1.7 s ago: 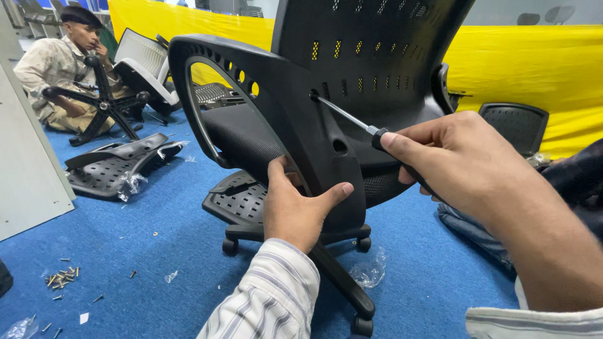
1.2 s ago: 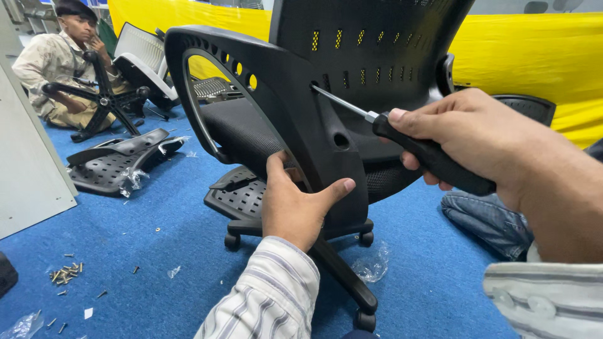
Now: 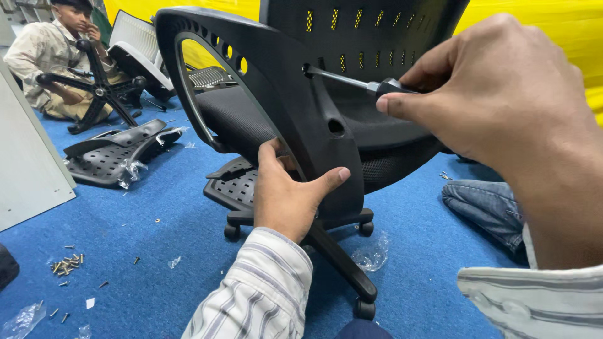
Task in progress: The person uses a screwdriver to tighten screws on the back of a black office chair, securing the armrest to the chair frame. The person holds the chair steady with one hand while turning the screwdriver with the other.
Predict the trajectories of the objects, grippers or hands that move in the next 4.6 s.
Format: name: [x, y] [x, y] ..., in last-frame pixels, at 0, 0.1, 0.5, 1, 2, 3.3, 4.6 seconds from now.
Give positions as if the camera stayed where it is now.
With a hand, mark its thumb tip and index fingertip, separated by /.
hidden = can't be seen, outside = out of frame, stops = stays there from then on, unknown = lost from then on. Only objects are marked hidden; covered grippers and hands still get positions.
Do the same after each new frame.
black-handled screwdriver: [388, 90] [390, 88] [383, 104] [372, 136] [376, 129] [377, 111] [382, 108]
right hand: [396, 104]/[415, 80] [397, 104]/[413, 67] [388, 120]/[403, 102] [376, 149]/[396, 150] [384, 117]/[373, 149] [381, 127]/[406, 138] [404, 114]/[395, 110]

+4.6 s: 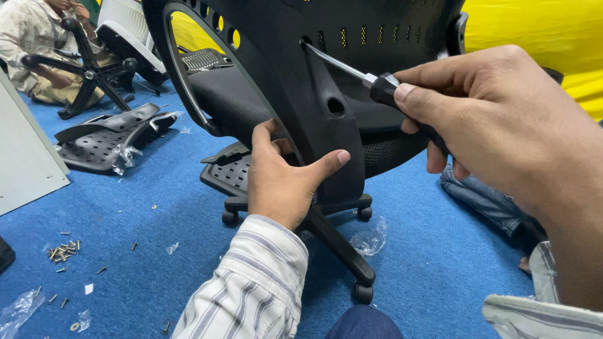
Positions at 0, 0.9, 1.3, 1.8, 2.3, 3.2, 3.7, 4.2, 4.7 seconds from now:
black-handled screwdriver: [384, 89] [391, 83] [397, 80] [391, 82] [390, 78] [393, 79] [382, 93] [378, 89] [364, 109]
right hand: [407, 94]/[398, 91] [420, 87]/[412, 81] [427, 81]/[422, 74] [415, 82]/[413, 80] [414, 78]/[410, 82] [408, 106]/[434, 69] [406, 82]/[401, 105] [397, 94]/[413, 115] [370, 108]/[366, 132]

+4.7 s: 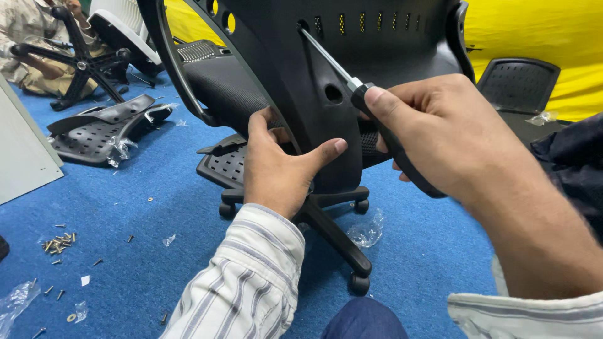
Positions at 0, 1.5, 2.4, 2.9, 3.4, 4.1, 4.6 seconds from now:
black-handled screwdriver: [363, 97] [380, 73] [365, 93] [373, 84] [377, 76] [383, 62] [384, 53]
left hand: [347, 145]/[281, 109] [346, 144]/[280, 110] [345, 145]/[282, 111] [344, 148]/[280, 115] [337, 148]/[281, 113] [335, 146]/[284, 111] [331, 151]/[281, 117]
right hand: [370, 96]/[364, 121] [387, 81]/[405, 49] [371, 103]/[369, 75] [371, 91]/[371, 62] [378, 91]/[408, 90] [390, 78]/[401, 43] [403, 76]/[399, 36]

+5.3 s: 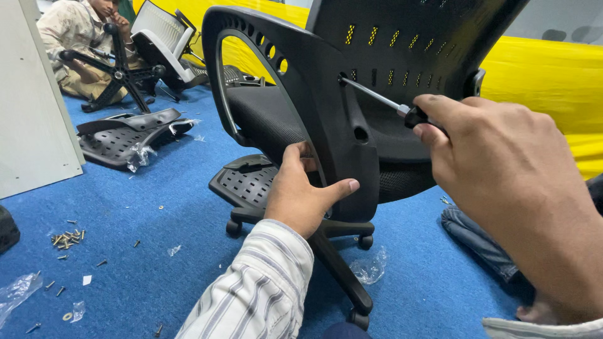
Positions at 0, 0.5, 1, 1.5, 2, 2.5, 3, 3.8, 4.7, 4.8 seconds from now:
black-handled screwdriver: [415, 118] [404, 129] [406, 116] [400, 126] [405, 120] [408, 114] [398, 118] [397, 121] [403, 126] [401, 129]
left hand: [354, 187]/[312, 149] [355, 186]/[312, 147] [352, 185]/[310, 146] [351, 182]/[310, 145] [352, 182]/[309, 143] [352, 183]/[310, 142] [351, 183]/[310, 144] [355, 180]/[312, 142] [357, 179]/[305, 139] [367, 184]/[303, 138]
right hand: [426, 132]/[432, 105] [415, 141]/[419, 121] [418, 118]/[417, 120] [398, 137]/[406, 118] [403, 119]/[404, 142] [405, 112]/[404, 127] [398, 135]/[406, 104] [402, 129]/[407, 131] [405, 141]/[414, 113] [397, 141]/[409, 113]

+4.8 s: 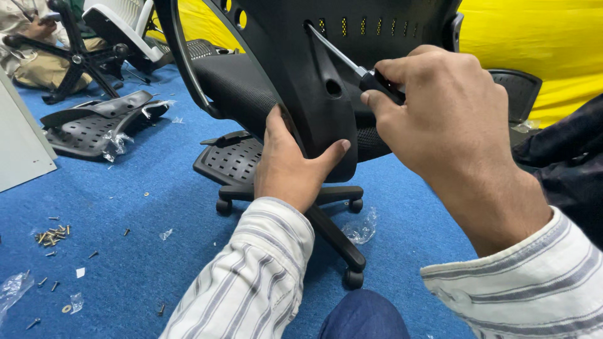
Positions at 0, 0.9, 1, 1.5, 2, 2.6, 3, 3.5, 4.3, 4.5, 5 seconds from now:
black-handled screwdriver: [373, 82] [385, 84] [384, 79] [371, 78] [372, 79] [361, 74] [365, 75] [342, 79] [380, 90] [383, 70] [383, 66]
left hand: [344, 148]/[274, 104] [338, 129]/[293, 102] [298, 83]/[278, 79] [263, 26]/[289, 38] [255, 20]/[282, 24] [248, 8]/[267, 21] [246, 14]/[259, 10] [251, 13]/[255, 16] [258, 11]/[277, 20] [264, 13]/[277, 21] [272, 12]/[284, 31]
right hand: [370, 96]/[381, 64] [385, 83]/[379, 100] [386, 80]/[383, 104] [376, 76]/[368, 98] [377, 77]/[376, 101] [365, 69]/[359, 99] [380, 62]/[334, 87] [355, 62]/[327, 95] [398, 68]/[356, 108] [398, 48]/[365, 88] [389, 43]/[385, 89]

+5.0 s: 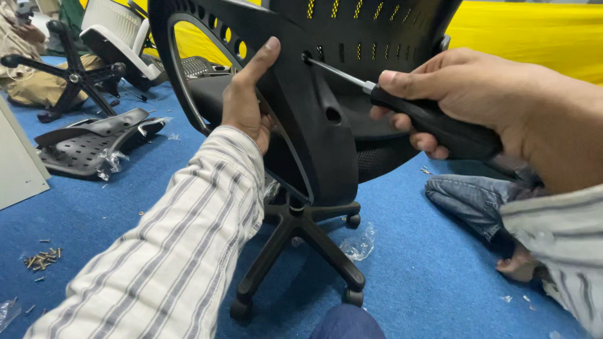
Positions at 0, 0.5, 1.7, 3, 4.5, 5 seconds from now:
black-handled screwdriver: [383, 95] [368, 118] [384, 96] [383, 88] [390, 81] [391, 85]
right hand: [388, 74]/[385, 116] [369, 93]/[354, 132] [399, 97]/[386, 105] [402, 98]/[402, 89] [407, 100]/[402, 59] [400, 104]/[407, 84]

